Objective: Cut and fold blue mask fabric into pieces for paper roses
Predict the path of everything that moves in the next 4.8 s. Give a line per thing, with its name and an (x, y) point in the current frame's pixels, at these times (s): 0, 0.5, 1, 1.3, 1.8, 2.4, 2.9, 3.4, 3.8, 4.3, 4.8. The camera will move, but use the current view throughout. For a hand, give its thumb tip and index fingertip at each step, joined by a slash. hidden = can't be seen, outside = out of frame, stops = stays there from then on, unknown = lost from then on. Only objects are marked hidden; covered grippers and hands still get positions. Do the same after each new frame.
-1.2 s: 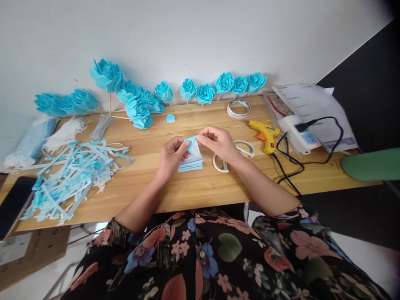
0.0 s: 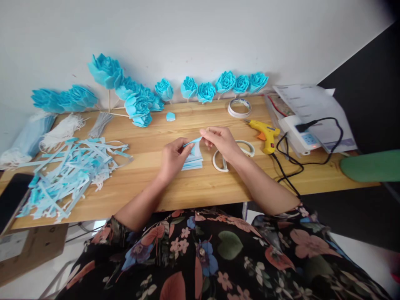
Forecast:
left hand: (193, 144)/(192, 148) (195, 147)/(195, 148) (192, 144)/(195, 142) (194, 143)/(195, 146) (198, 143)/(197, 149) (187, 136)/(186, 145) (194, 141)/(191, 151) (192, 139)/(190, 148) (194, 142)/(194, 144) stops
right hand: (198, 131)/(206, 143) (197, 132)/(205, 149) (196, 140)/(201, 147) (192, 143)/(200, 150) (194, 142)/(202, 150) (200, 139)/(191, 127) (195, 143)/(189, 135) (199, 134)/(195, 129) (199, 134)/(196, 131) (196, 137)/(194, 135) (195, 139)/(191, 137)

